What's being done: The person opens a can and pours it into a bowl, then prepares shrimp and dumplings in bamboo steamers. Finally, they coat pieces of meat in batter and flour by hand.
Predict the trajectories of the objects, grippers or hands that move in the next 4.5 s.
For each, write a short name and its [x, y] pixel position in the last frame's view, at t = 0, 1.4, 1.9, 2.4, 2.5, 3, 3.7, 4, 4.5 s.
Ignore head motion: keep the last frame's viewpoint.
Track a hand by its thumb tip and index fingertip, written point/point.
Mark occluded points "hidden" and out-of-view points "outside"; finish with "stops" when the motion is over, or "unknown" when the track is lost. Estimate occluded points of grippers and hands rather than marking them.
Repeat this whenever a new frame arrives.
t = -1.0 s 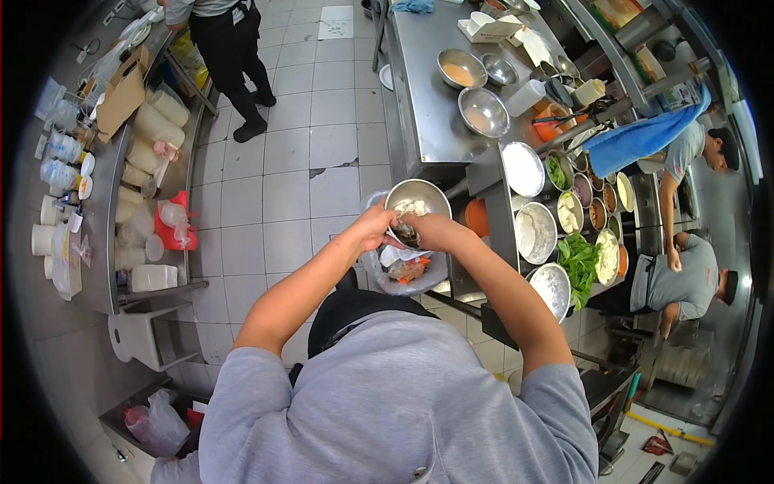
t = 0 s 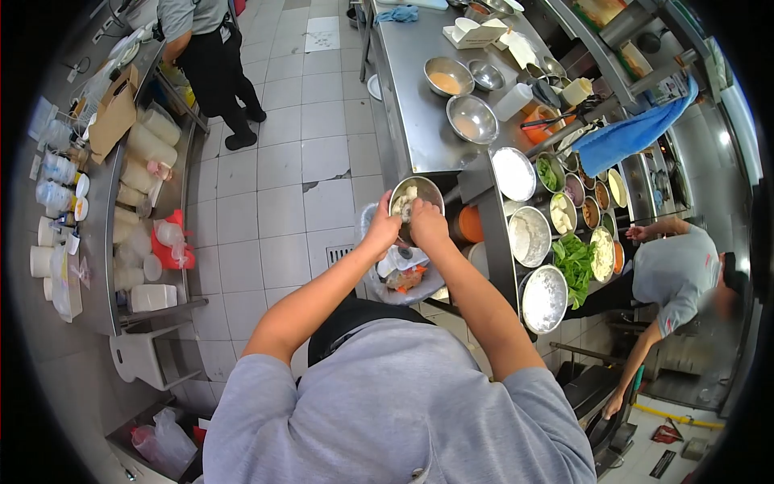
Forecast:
stainless steel mixing bowl: [415, 208] [414, 225] [451, 229] [431, 239] [413, 238] [368, 230] [389, 245] [416, 247] [428, 241]
bunch of raw shrimp: [404, 206] [402, 226] [476, 216] [532, 229] [515, 232] [529, 230] [528, 235] [532, 232] [540, 232]
left hand: [400, 220]/[393, 193] [392, 235]/[400, 212] [427, 235]/[436, 212] [410, 245]/[416, 225] [393, 243]/[398, 224] [344, 240]/[351, 223] [363, 252]/[373, 236] [391, 251]/[402, 237] [404, 252]/[408, 231]
right hand: [413, 224]/[419, 208] [409, 239]/[404, 226] [490, 215]/[491, 202] [535, 223]/[539, 217] [512, 227]/[517, 223] [532, 233]/[531, 225] [534, 235]/[535, 229] [537, 235]/[540, 228] [552, 233]/[549, 225]

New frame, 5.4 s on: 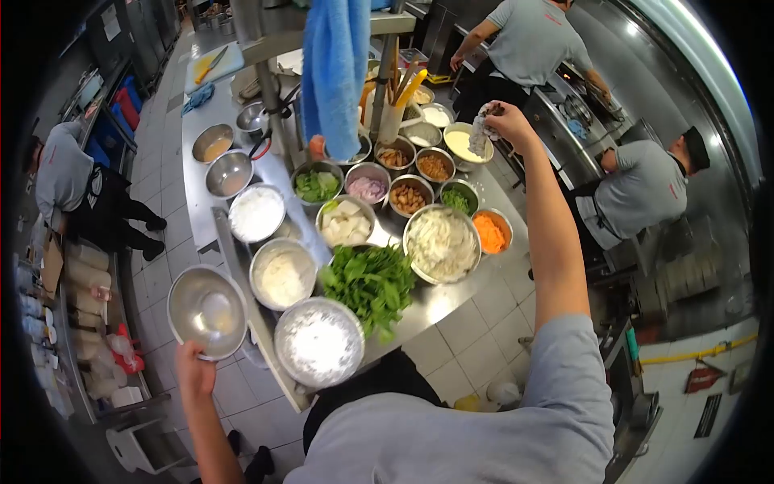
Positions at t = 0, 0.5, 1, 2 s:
stainless steel mixing bowl: [207, 312] [251, 312] [276, 299] [295, 301]
bunch of raw shrimp: [479, 134] [461, 151] [468, 145] [470, 140]
left hand: [200, 346]/[200, 323] [250, 346]/[246, 326] [276, 332]/[273, 311] [293, 334]/[288, 313]
right hand: [483, 121]/[482, 114] [462, 154]/[459, 150] [472, 138]/[470, 135] [478, 135]/[472, 127]

